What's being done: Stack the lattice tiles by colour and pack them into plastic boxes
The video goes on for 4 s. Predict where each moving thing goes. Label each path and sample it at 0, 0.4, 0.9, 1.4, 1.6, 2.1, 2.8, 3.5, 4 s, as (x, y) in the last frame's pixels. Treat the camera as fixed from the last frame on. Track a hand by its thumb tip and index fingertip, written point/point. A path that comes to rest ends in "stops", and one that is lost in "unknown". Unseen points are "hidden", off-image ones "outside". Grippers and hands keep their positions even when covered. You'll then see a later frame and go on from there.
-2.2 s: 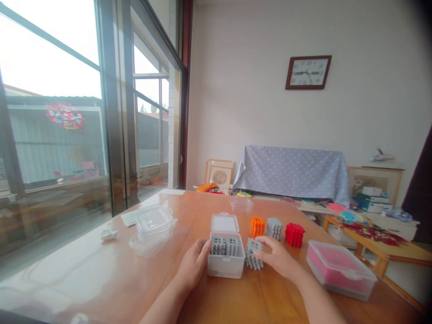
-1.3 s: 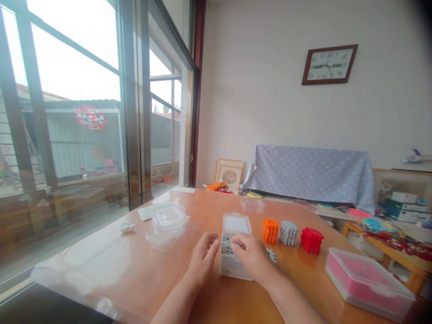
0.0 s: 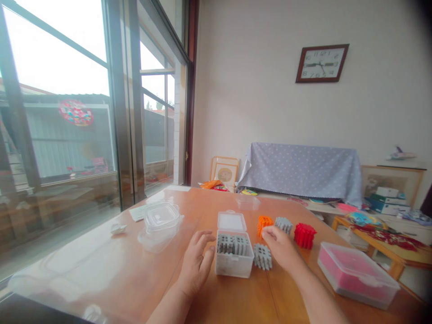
grey lattice tile: (262, 251) (262, 252) (260, 239) (237, 239) (224, 243) (223, 244) (225, 245) (224, 252) (225, 251)
left hand: (213, 247)/(217, 242) (212, 246)/(216, 242) (215, 247)/(217, 244) (214, 246)/(216, 244) (213, 247)/(216, 244) (215, 250)/(219, 246) (217, 253)/(223, 250) (216, 264)/(225, 252) (215, 263)/(224, 253)
right hand: (262, 233)/(261, 233) (263, 261)/(261, 244) (262, 244)/(259, 233) (233, 239)/(233, 239) (229, 244)/(227, 244) (232, 248)/(226, 252) (232, 250)/(225, 254) (230, 264)/(225, 257) (238, 263)/(230, 254)

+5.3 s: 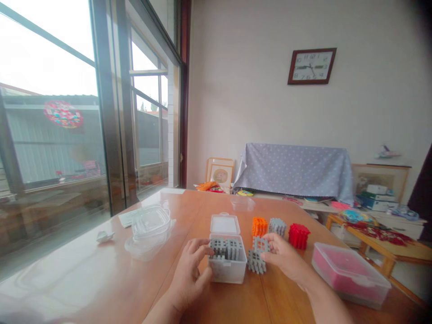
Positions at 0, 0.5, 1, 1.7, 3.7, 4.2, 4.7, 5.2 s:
grey lattice tile: (261, 247) (233, 237) (216, 250) (217, 256) hidden hidden hidden hidden
grey lattice tile: (256, 258) hidden hidden hidden (259, 251) (261, 253) (236, 246) (234, 246)
left hand: (208, 266)/(214, 258) (208, 268)/(214, 260) (204, 269)/(210, 249) (205, 271)/(214, 257) (213, 260)/(214, 248) (212, 261)/(215, 249) (213, 259)/(217, 247) (223, 242)/(230, 244)
right hand: (263, 254)/(261, 242) (237, 234)/(236, 235) (225, 251)/(221, 253) (228, 252)/(221, 257) (264, 263)/(265, 250) (266, 251)/(268, 252) (246, 243)/(246, 246) (247, 250)/(244, 254)

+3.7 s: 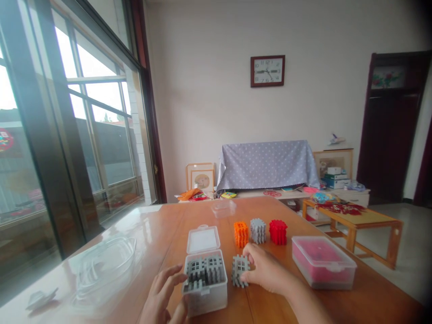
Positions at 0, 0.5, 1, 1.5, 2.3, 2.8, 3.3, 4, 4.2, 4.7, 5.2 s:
grey lattice tile: (241, 265) (242, 267) (213, 270) (211, 270) (210, 276) (210, 278) (209, 278) hidden hidden hidden hidden
grey lattice tile: hidden hidden hidden hidden hidden hidden hidden (237, 268) (237, 266) (239, 265) (212, 271)
left hand: (186, 298)/(187, 280) (185, 298)/(188, 280) (185, 297)/(189, 280) (195, 271)/(205, 271) (199, 284)/(205, 284) (200, 285)/(206, 286) (198, 288)/(205, 287) (200, 285)/(205, 287) (200, 285)/(204, 287) (200, 284)/(204, 288) (195, 282)/(201, 281)
right hand: (247, 278)/(247, 262) (247, 264)/(249, 263) (223, 263)/(223, 267) (225, 271)/(221, 277) (222, 273)/(223, 282) (218, 285)/(220, 288) (217, 272)/(221, 282) (239, 271)/(239, 261) (242, 273)/(242, 261) (243, 260)/(246, 260) (222, 268)/(223, 269)

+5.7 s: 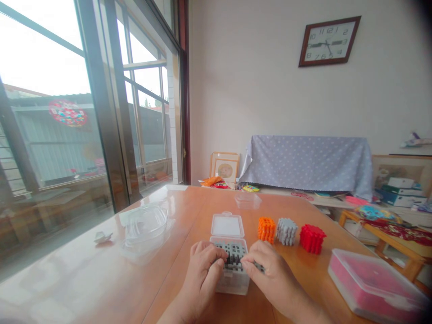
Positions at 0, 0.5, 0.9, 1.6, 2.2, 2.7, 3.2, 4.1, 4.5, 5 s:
grey lattice tile: hidden (263, 266) (263, 266) (264, 242) (235, 256) (234, 262) hidden hidden hidden hidden
grey lattice tile: hidden hidden hidden (263, 268) (263, 268) (263, 268) (263, 268) (268, 246) (229, 250) (216, 258)
left hand: (223, 260)/(227, 265) (223, 259)/(229, 268) (222, 257)/(227, 266) (222, 258)/(227, 267) (222, 258)/(227, 265) (224, 259)/(229, 267) (222, 257)/(227, 267) (205, 244)/(214, 254) (195, 240)/(205, 249) (195, 240)/(206, 250)
right hand: (246, 263)/(245, 271) (266, 247)/(265, 252) (267, 280)/(264, 266) (268, 241)/(264, 236) (248, 259)/(244, 261) (246, 261)/(242, 269) (265, 250)/(263, 249) (272, 244)/(272, 247) (237, 243)/(237, 248) (225, 252)/(225, 255)

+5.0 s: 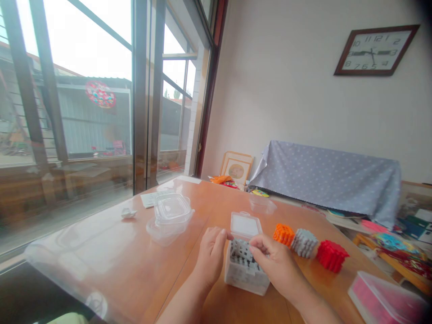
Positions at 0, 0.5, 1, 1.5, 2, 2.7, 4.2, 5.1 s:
left hand: (225, 231)/(233, 243) (226, 232)/(234, 246) (228, 232)/(235, 247) (231, 236)/(234, 250) (231, 237)/(235, 253) (238, 241)/(238, 255) (231, 234)/(234, 246) (235, 237)/(237, 249)
right hand: (251, 249)/(250, 251) (249, 252)/(246, 253) (251, 255)/(247, 258) (252, 256)/(247, 260) (252, 256)/(247, 258) (253, 251)/(248, 251) unknown

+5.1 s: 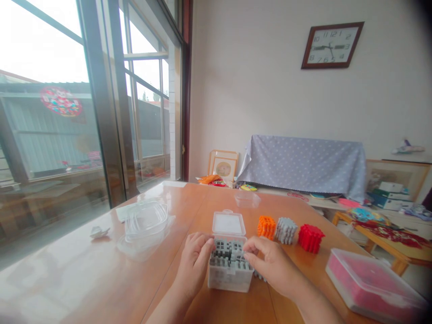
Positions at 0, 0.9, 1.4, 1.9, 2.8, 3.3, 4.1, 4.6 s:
grey lattice tile: (260, 274) (261, 267) (266, 252) (223, 247) (214, 256) hidden hidden hidden
left hand: (212, 241)/(216, 252) (211, 239)/(214, 252) (207, 239)/(212, 254) (201, 236)/(209, 253) (202, 237)/(209, 254) (203, 237)/(210, 249) (201, 228)/(213, 226) (213, 239)/(216, 235)
right hand: (248, 255)/(245, 256) (265, 278)/(266, 267) (267, 249)/(268, 251) (233, 243)/(231, 243) (223, 253)/(219, 255) (247, 237)/(243, 233) (259, 224)/(246, 222) (249, 249)/(244, 238)

